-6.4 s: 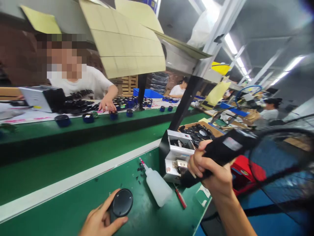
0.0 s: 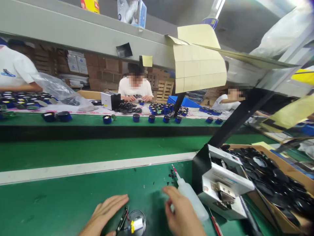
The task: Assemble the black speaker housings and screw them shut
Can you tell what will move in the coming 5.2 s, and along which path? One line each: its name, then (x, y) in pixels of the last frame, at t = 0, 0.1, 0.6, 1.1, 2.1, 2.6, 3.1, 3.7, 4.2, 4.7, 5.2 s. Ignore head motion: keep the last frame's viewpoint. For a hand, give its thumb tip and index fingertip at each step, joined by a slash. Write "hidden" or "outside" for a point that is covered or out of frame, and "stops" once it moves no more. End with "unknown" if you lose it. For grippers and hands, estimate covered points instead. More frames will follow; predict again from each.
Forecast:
small green circuit board with grey back: (123, 218) (123, 218) (123, 218) (123, 218) (134, 205) (124, 206) (126, 210) (131, 198) (132, 202) (137, 208) (132, 205)
tiny black plastic piece: hidden hidden (148, 198) hidden hidden hidden hidden hidden (120, 201) (127, 203) hidden
right hand: (166, 205)/(157, 192) (176, 192)/(168, 191) (149, 196)/(147, 202) (115, 202)/(117, 202) (129, 197)/(140, 198) (128, 207)/(123, 200) (127, 199)/(128, 194) (131, 199)/(132, 195) (133, 202)/(132, 199) (130, 202)/(129, 184) (131, 203)/(127, 203)

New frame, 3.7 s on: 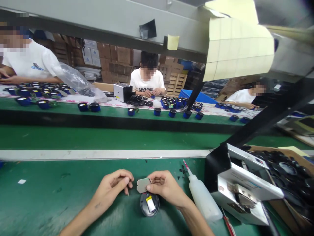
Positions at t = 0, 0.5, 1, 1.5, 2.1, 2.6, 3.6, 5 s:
round black speaker housing: (150, 204) (150, 204) (150, 204) (150, 204) (150, 204) (142, 209) (140, 206) (137, 209)
small green circuit board with grey back: (143, 186) (145, 189) (150, 195) (145, 192) (139, 191) (137, 191) (140, 187) (135, 197)
tiny black plastic piece: hidden (134, 187) (140, 190) hidden hidden hidden hidden (129, 187)
left hand: (132, 176)/(134, 181) (135, 184)/(136, 188) (139, 188)/(140, 193) (140, 189)/(139, 191) (135, 185)/(134, 190) (135, 187)/(133, 190) (138, 171)/(141, 175) (130, 183)/(132, 188)
right hand: (144, 187)/(145, 183) (146, 189)/(145, 187) (143, 189)/(142, 173) (144, 190)/(140, 190) (140, 196)/(140, 180) (140, 210)/(139, 176) (144, 194)/(136, 190) (136, 190)/(135, 200)

